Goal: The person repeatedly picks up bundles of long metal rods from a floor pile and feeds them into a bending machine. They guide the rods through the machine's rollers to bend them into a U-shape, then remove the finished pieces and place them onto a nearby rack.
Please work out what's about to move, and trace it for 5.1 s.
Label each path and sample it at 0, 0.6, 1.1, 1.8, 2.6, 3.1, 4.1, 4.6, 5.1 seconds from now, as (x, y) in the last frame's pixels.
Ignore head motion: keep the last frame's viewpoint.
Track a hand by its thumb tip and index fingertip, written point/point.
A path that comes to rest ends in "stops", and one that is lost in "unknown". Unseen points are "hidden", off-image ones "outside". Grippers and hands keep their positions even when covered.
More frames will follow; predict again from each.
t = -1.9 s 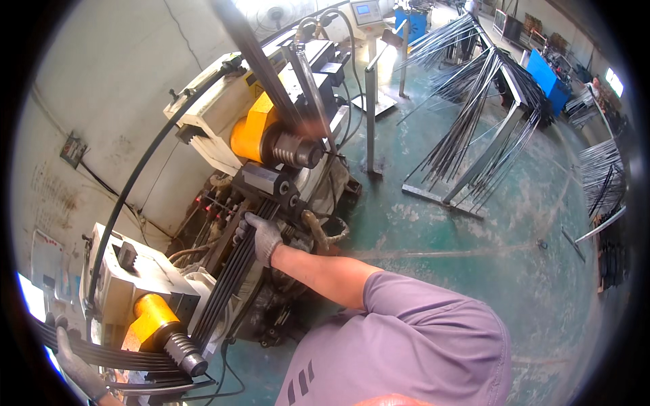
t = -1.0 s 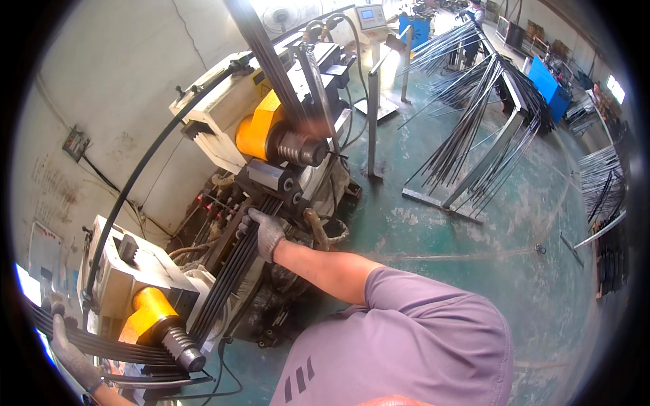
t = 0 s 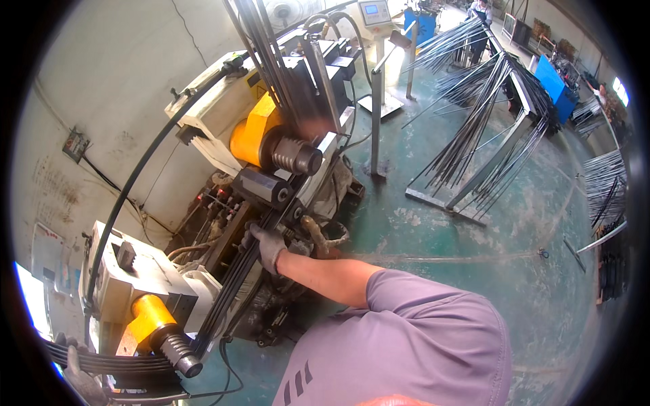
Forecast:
bundle of dark metal rods: (242, 266) (248, 256) (271, 243) (522, 191) (525, 99) (508, 69) hidden hidden hidden
left hand: (61, 341)/(60, 329) (63, 338)/(61, 326) (77, 354)/(72, 340) (353, 331)/(355, 321) (476, 214)/(469, 212) (488, 239)/(481, 240) outside outside outside
right hand: (252, 225)/(248, 227) (247, 232)/(244, 236) (260, 240)/(257, 245) (509, 167)/(507, 171) (522, 102)/(526, 102) (497, 178)/(498, 174) (365, 315)/(361, 313) outside outside

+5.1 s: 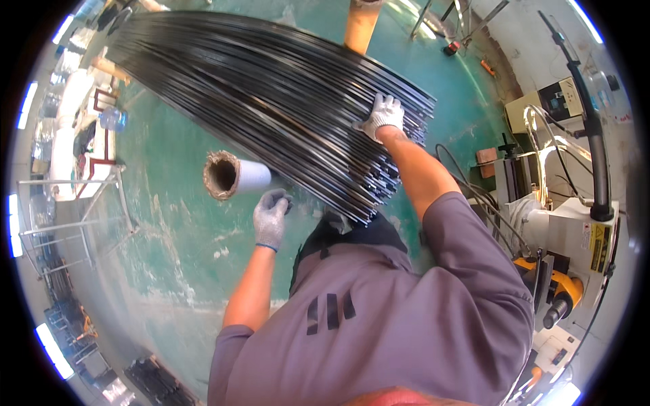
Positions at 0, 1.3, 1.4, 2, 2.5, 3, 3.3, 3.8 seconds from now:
bundle of dark metal rods: hidden (240, 95) (262, 102) (340, 208) (437, 290) (508, 315) (527, 298) (533, 297)
left hand: (285, 200)/(284, 192) (313, 172)/(317, 169) (307, 147)/(318, 149) (320, 162)/(323, 167) (435, 214)/(442, 211) (550, 257)/(552, 256) (564, 224)/(566, 224) (557, 181)/(555, 185)
right hand: (359, 123)/(381, 98) (354, 153)/(367, 168) (388, 213)/(400, 211) (436, 300)/(441, 301) (459, 359)/(464, 354) (476, 364)/(481, 358) (498, 350)/(499, 347) (517, 354)/(514, 350)

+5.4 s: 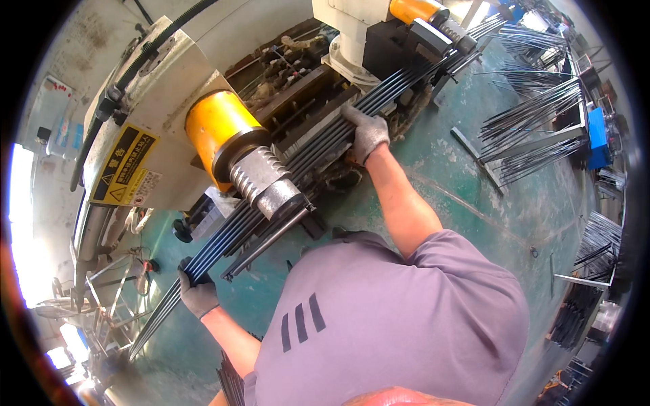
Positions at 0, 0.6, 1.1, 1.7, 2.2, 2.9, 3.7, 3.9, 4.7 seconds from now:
bundle of dark metal rods: (300, 167) (280, 197) (293, 185) (169, 300) (151, 321) (162, 298) (329, 173) stops
left hand: (179, 272)/(182, 261) (181, 281)/(181, 272) (185, 280)/(189, 269) (144, 347)/(142, 340) (139, 354)/(139, 350) (140, 354)/(142, 345) (215, 291)/(217, 284) (260, 271)/(263, 264) (288, 253)/(290, 248)
right hand: (347, 107)/(347, 109) (400, 67)/(396, 70) (379, 87)/(371, 92) (390, 186)/(392, 169) (369, 234)/(371, 220) (363, 214)/(364, 227) (391, 166)/(392, 172) (403, 157)/(404, 161) (396, 92)/(382, 93)

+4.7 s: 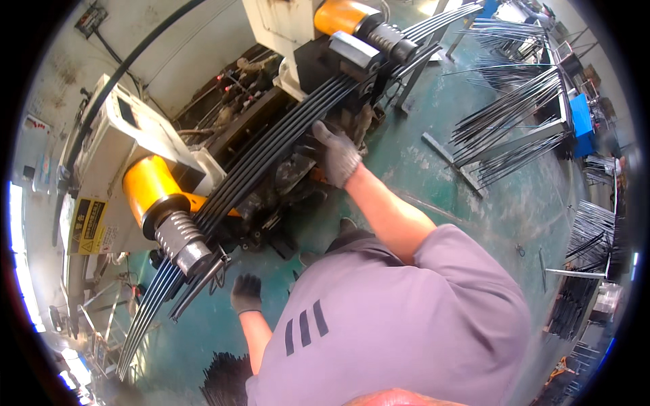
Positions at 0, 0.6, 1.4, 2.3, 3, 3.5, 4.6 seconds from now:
bundle of dark metal rods: (259, 162) (259, 155) (265, 157) (263, 160) (264, 158) (265, 159) (281, 154)
left hand: (246, 283)/(248, 278) (186, 305)/(187, 295) (62, 328)/(61, 315) unknown
right hand: (317, 125)/(307, 126) (301, 94)/(295, 95) (300, 97)/(294, 97) (299, 99)/(292, 98) (298, 98)/(292, 97) (298, 99)/(292, 98) (298, 110)/(297, 110)

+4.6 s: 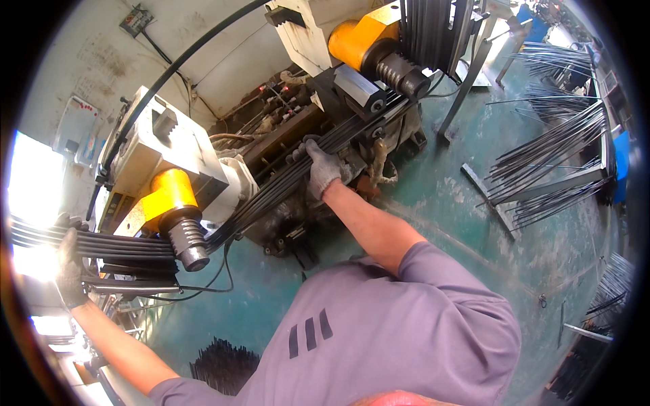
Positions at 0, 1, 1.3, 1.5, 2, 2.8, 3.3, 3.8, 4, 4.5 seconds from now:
bundle of dark metal rods: (289, 181) (346, 195) (445, 219) (525, 224) (601, 184) (607, 140) hidden hidden hidden hidden
stack of U-shaped bent rods: (604, 127) (604, 127) (604, 127) (604, 127) (604, 127) (620, 127) (605, 113) hidden hidden hidden
left hand: (71, 233)/(69, 218) (71, 316)/(67, 298) (195, 338)/(189, 325) (314, 293)/(316, 281) (517, 246)/(518, 244) (604, 164)/(600, 153) (602, 162)/(601, 152) (599, 176)/(598, 168) (569, 230)/(566, 227) (458, 352)/(457, 349)
right hand: (308, 140)/(308, 140) (339, 180)/(340, 177) (448, 214)/(448, 211) (536, 208)/(528, 210) (601, 174)/(600, 178) (603, 131)/(609, 122) (587, 115)/(594, 120) (537, 219)/(533, 213) (538, 239)/(536, 236) (496, 259)/(497, 259)

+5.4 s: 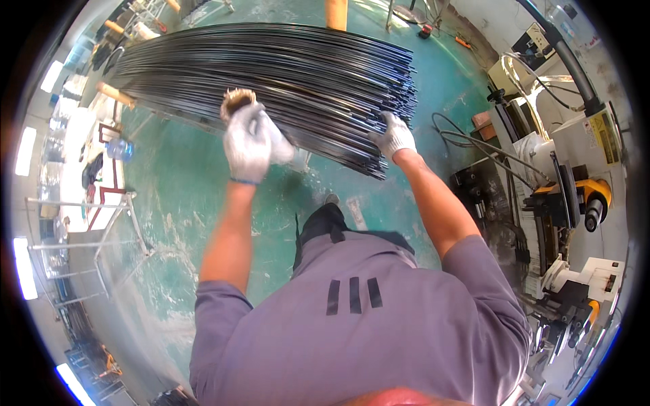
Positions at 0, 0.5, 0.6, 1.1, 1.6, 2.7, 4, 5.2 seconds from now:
bundle of dark metal rods: hidden hidden hidden hidden (234, 76) (265, 102) (540, 183) (564, 204)
left hand: (263, 115)/(260, 108) (252, 87)/(250, 82) (252, 87)/(250, 82) (250, 86)/(249, 80) (251, 85)/(249, 80) (296, 103)/(303, 105) (529, 84)/(531, 87) (532, 89)/(535, 99)
right hand: (372, 132)/(386, 112) (338, 83)/(355, 70) (338, 84)/(353, 75) (343, 97)/(346, 93) (331, 90)/(334, 96) (486, 243)/(492, 240) (540, 299)/(542, 293) (572, 289)/(561, 293)

